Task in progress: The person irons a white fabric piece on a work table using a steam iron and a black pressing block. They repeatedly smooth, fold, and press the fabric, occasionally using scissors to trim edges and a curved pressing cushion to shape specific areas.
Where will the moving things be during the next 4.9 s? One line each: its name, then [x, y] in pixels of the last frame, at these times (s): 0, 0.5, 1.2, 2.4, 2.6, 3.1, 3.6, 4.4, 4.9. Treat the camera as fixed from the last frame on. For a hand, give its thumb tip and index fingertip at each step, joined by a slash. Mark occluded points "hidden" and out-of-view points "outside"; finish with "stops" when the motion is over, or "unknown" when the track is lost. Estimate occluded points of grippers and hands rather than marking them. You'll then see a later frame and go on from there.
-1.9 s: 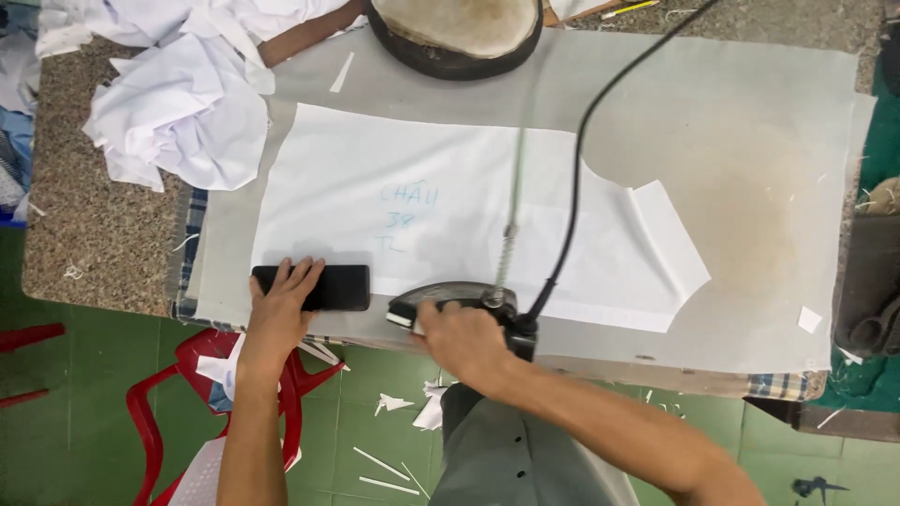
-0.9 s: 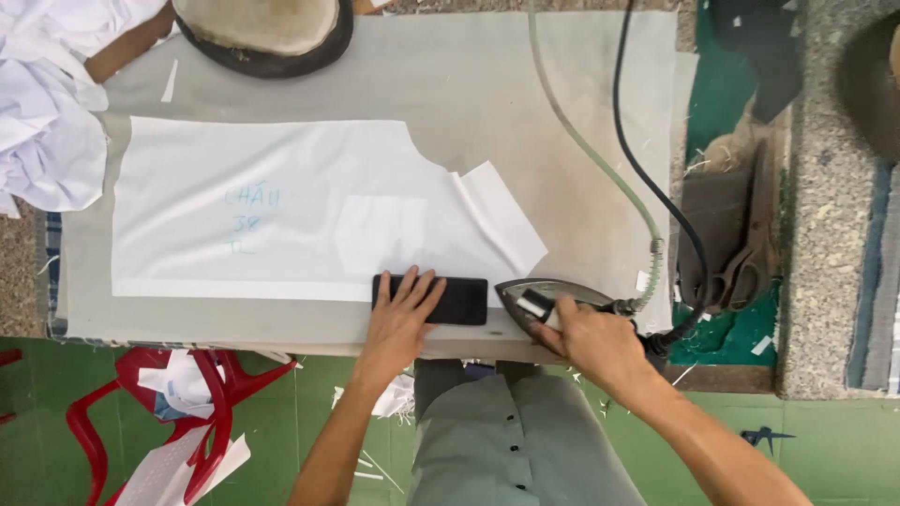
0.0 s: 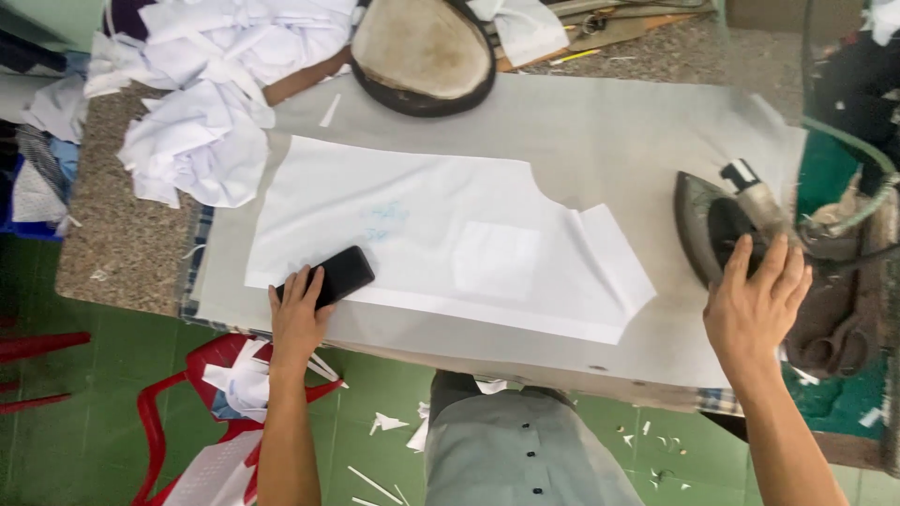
black pressing block: [326, 281] [191, 259] stops
white shirt panel with pocket: [443, 239] [443, 239] [448, 243] [483, 301] [465, 262] [482, 255] [474, 262] [482, 265] [479, 274]
left hand: [331, 304]/[320, 268] [217, 259]/[204, 249] [303, 309]/[292, 291] [317, 321]/[316, 328] [318, 333]/[312, 343] [430, 297]/[428, 278] [434, 385]/[416, 343] [437, 339]/[435, 296] [474, 320]/[455, 277]
right hand: [730, 273]/[748, 239] [573, 349]/[589, 316] [559, 335]/[566, 308] [620, 150]/[615, 155] [527, 153]/[526, 120] [453, 379]/[458, 347] [503, 408]/[510, 379] [498, 388]/[511, 357] [711, 287]/[776, 255]

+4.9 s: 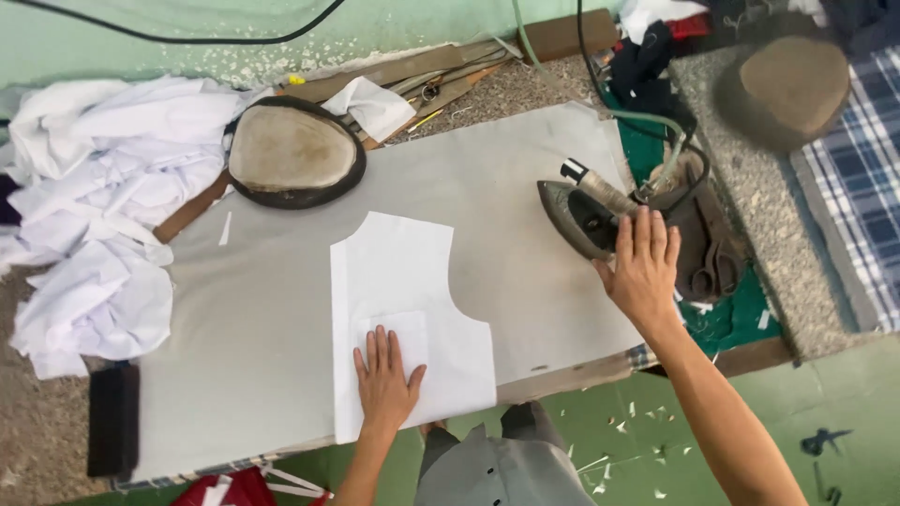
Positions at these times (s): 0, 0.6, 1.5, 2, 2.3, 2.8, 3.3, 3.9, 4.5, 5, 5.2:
steam iron: [595, 219] [594, 214] [378, 273] [397, 230] [437, 213] [542, 231] [543, 237] [401, 270] [439, 262] [489, 260] [538, 260]
black pressing block: [114, 420] [114, 420] [116, 408] [310, 328] [399, 288] [427, 211] [351, 293] [350, 359] [357, 361] [364, 347] [399, 307]
left hand: [422, 365]/[390, 332] [494, 319]/[466, 286] [148, 403]/[98, 416] [318, 355]/[295, 325] [397, 312]/[406, 280] [428, 233]/[431, 202] [365, 317]/[345, 289] [369, 373]/[352, 349] [380, 374]/[359, 351] [381, 366]/[367, 338] [411, 325]/[414, 295]
right hand: [597, 260]/[625, 217] [580, 189]/[599, 195] [347, 285]/[367, 261] [358, 216]/[390, 214] [401, 196]/[426, 197] [514, 209]/[547, 212] [524, 215]/[550, 206] [363, 295]/[383, 264] [405, 277]/[424, 264] [455, 269]/[476, 254] [508, 253]/[536, 244]

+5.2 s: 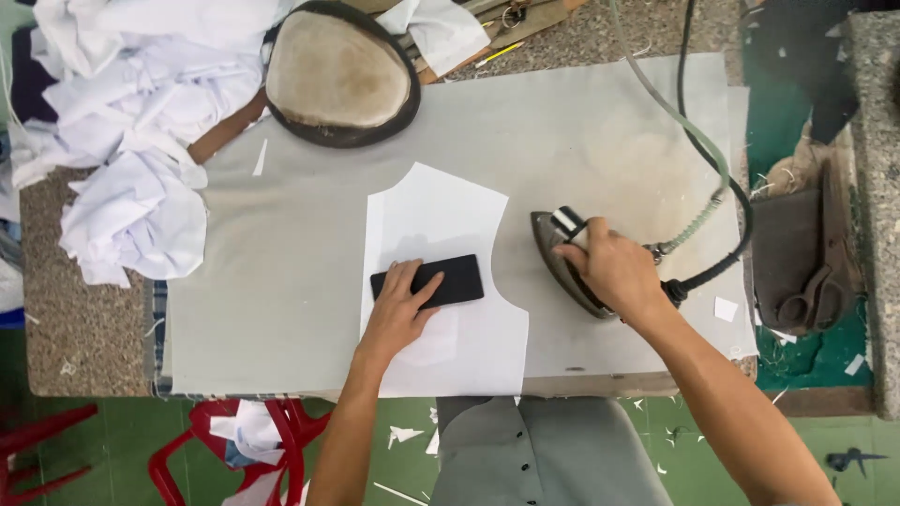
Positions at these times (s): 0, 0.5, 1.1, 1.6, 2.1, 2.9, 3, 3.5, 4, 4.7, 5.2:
steam iron: [593, 264] [614, 260] [614, 259] [470, 242] [466, 246] [624, 249] [624, 248] [618, 245] [619, 274] [624, 267] [624, 267]
black pressing block: [427, 284] [470, 200] [445, 210] [409, 349] [410, 346] [449, 263] [453, 263] [479, 218] [346, 231] [236, 261] [236, 261]
left hand: [438, 303]/[445, 274] [473, 225]/[484, 192] [463, 233]/[452, 200] [432, 361]/[412, 337] [436, 355]/[415, 335] [445, 288]/[461, 243] [447, 290]/[466, 245] [474, 246]/[494, 199] [351, 261]/[338, 224] [385, 210]/[366, 178] [379, 210]/[371, 213]
right hand: [560, 251]/[595, 244] [626, 307]/[638, 270] [590, 235]/[619, 215] [432, 267]/[442, 239] [427, 271]/[443, 241] [596, 262]/[611, 233] [595, 261]/[611, 233] [587, 239]/[614, 213] [607, 230]/[644, 246] [494, 215]/[508, 182] [489, 212]/[501, 206]

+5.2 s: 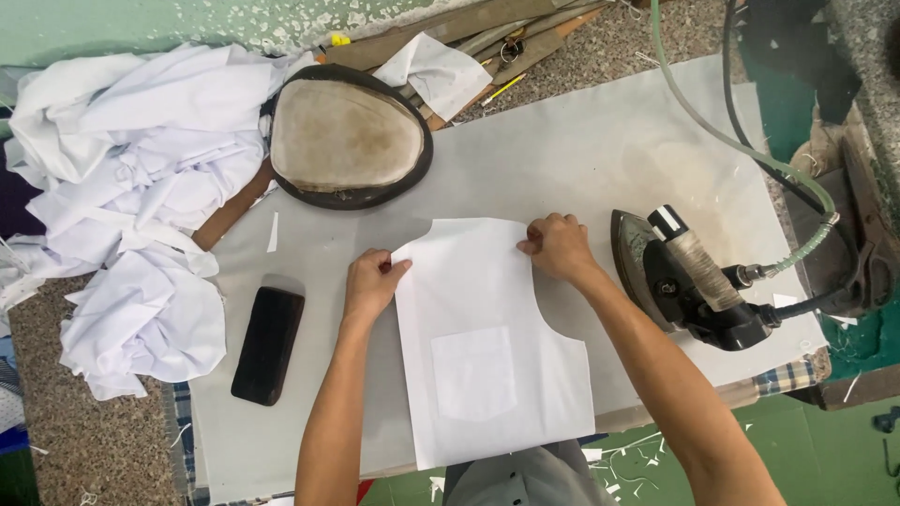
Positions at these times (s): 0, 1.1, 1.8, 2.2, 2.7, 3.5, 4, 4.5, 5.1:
steam iron: [681, 281] [675, 282] [691, 299] [684, 315] [485, 392] [548, 395] [582, 388] [606, 385] [605, 375]
black pressing block: [269, 346] [289, 333] [450, 284] [450, 284] [450, 284] [450, 284] [450, 284] [450, 284] [455, 290]
left hand: [407, 265]/[399, 269] [310, 349]/[277, 326] [625, 368]/[576, 335] [550, 424]/[505, 404] [476, 436]/[426, 437] [469, 446]/[429, 430] [470, 445]/[429, 430] [447, 395]/[405, 384] [471, 316]/[441, 286]
right hand: [522, 247]/[531, 238] [715, 309]/[718, 262] [667, 286]/[687, 259] [659, 306]/[671, 267] [446, 429]/[451, 393] [538, 443]/[536, 412] [583, 443]/[578, 410] [617, 456]/[610, 415] [605, 425]/[603, 403]

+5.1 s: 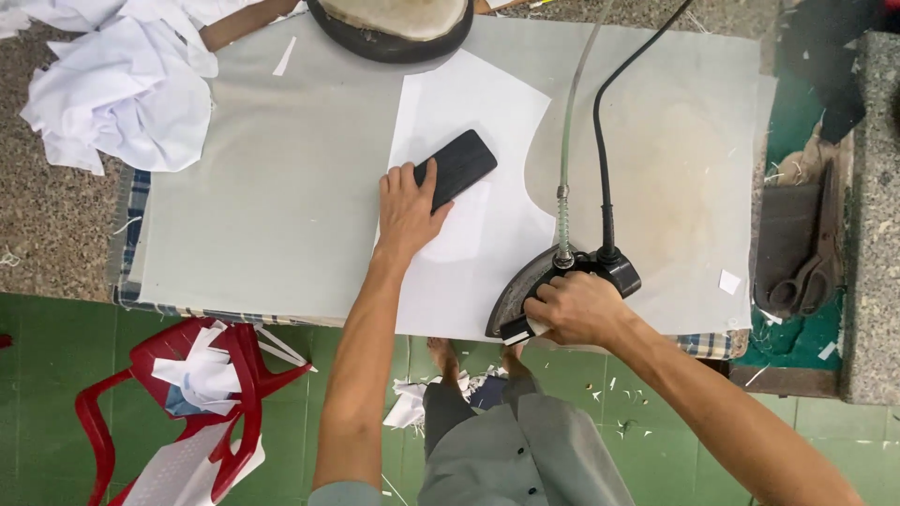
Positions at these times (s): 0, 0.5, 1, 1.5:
steam iron: [554, 292] [569, 291] [687, 247] [672, 226]
black pressing block: [444, 173] [464, 260] [533, 283] [556, 303]
left hand: [451, 204]/[433, 164] [478, 284]/[469, 255] [548, 306]/[538, 281] [563, 329]/[560, 300]
right hand: [539, 333]/[545, 311] [557, 335]/[559, 313] [662, 249]/[688, 228] [659, 203]/[657, 177]

